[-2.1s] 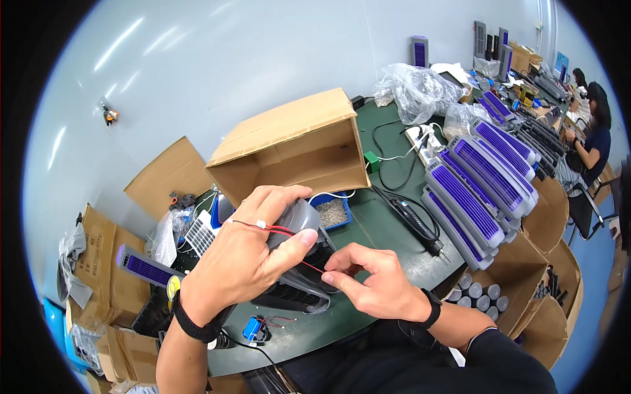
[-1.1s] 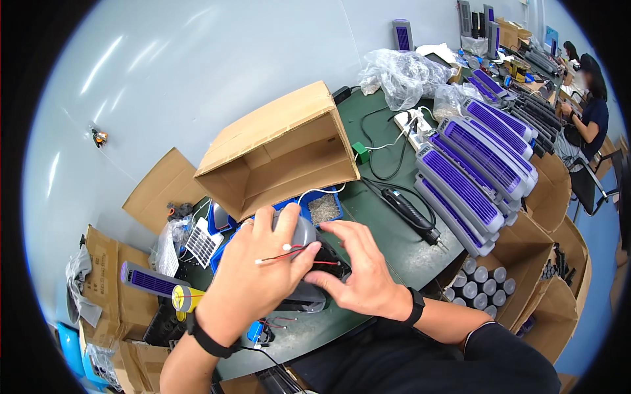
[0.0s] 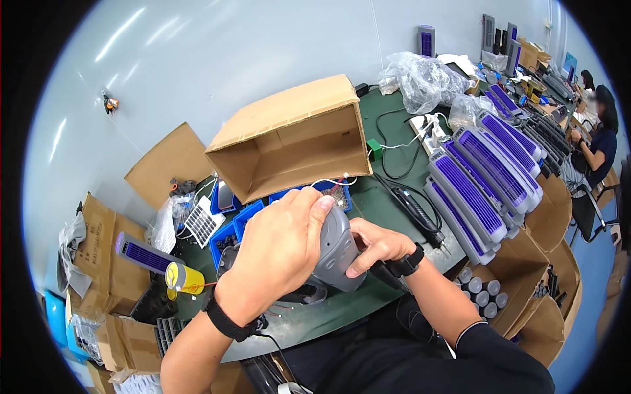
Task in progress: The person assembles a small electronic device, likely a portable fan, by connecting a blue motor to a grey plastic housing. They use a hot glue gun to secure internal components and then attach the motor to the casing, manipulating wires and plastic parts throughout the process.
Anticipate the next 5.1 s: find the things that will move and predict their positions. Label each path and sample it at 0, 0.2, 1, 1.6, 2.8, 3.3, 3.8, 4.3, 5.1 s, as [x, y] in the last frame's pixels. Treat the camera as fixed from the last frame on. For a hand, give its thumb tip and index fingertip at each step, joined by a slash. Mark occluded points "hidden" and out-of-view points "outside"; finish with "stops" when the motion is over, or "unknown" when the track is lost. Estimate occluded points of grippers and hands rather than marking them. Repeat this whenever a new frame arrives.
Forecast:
grey tower fan housing: [337, 251] [328, 257] [309, 213] [302, 211] stops
grey end cap with blue battery and wires: [253, 318] [253, 318] [253, 318] [258, 314] [268, 336] [247, 348] stops
left hand: [326, 202]/[317, 210] [323, 208]/[313, 216] [235, 328]/[211, 308] [265, 309]/[260, 303] [250, 329]/[266, 322] [225, 334]/[267, 325] [241, 338]/[260, 333] [233, 339]/[246, 332] [235, 346]/[251, 333]
right hand: [352, 278]/[317, 251] [345, 285]/[317, 243] [342, 245]/[351, 196] [333, 321]/[334, 315] [287, 334]/[292, 338] [286, 345]/[287, 345] [255, 350]/[243, 336] [266, 357]/[247, 334] [267, 338]/[255, 326]

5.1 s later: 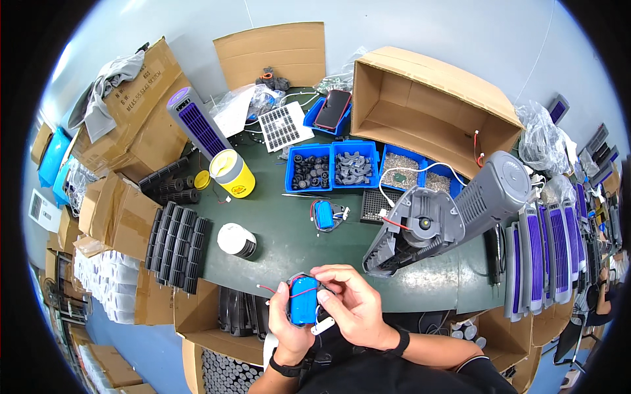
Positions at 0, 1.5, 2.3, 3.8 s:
grey end cap with blue battery and wires: [305, 300] [318, 305] [305, 290] [317, 303]
left hand: [274, 286]/[305, 280] [311, 303]/[323, 276] [281, 271]/[321, 269] [300, 286]/[331, 280]
right hand: [326, 295]/[323, 277] [328, 298]/[334, 301] [333, 308]/[337, 300] [332, 305]/[340, 315]

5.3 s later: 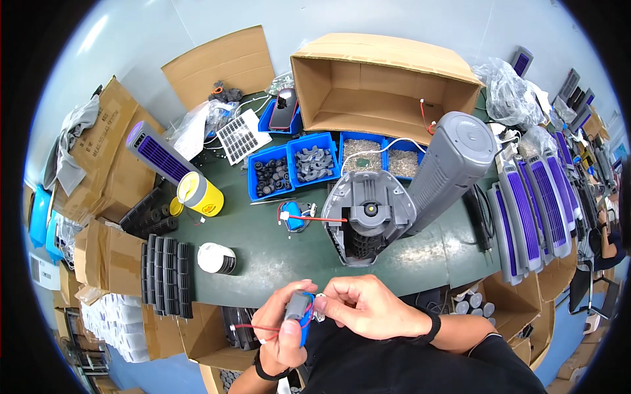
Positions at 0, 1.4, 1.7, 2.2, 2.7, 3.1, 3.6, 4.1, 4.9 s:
grey tower fan housing: [366, 217] [366, 217] [366, 217] [366, 217] [366, 217] [371, 236] [355, 233] [349, 234] [328, 235]
grey end cap with blue battery and wires: [300, 314] [370, 183] [369, 183] [362, 203] [353, 215] [368, 213] [379, 202] [345, 216] [309, 177]
left hand: [280, 309]/[304, 282] [387, 208]/[372, 139] [388, 210]/[370, 137] [370, 244]/[371, 162] [353, 246]/[378, 174] [367, 242]/[389, 172] [410, 215]/[384, 166] [399, 174]/[385, 156] [346, 226]/[273, 162]
right hand: [316, 307]/[327, 310] [341, 308]/[346, 294] [338, 309]/[343, 295] [351, 303]/[352, 289] [363, 301]/[362, 292] [352, 308]/[352, 298] [344, 271]/[370, 201] [352, 280]/[349, 218] [410, 216]/[462, 163]

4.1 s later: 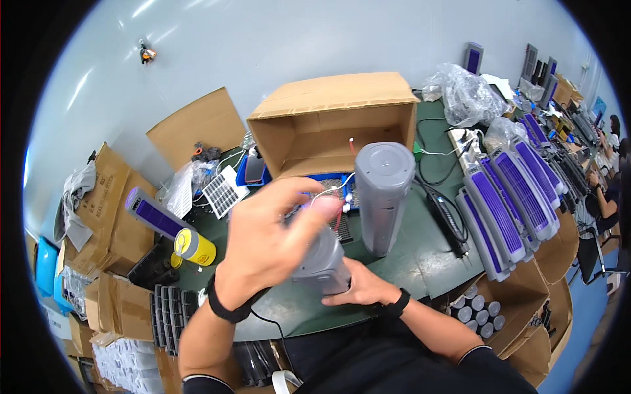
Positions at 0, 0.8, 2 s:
grey tower fan housing: [383, 197] [376, 193] [352, 296]
grey tower fan housing: [323, 266] [293, 269] [321, 309]
grey end cap with blue battery and wires: [313, 251] [264, 225] [303, 257]
left hand: [316, 213]/[310, 200] [299, 260]/[236, 217] [310, 268]/[284, 253]
right hand: [327, 306]/[318, 252] [369, 240]/[410, 181] [436, 226]/[451, 204]

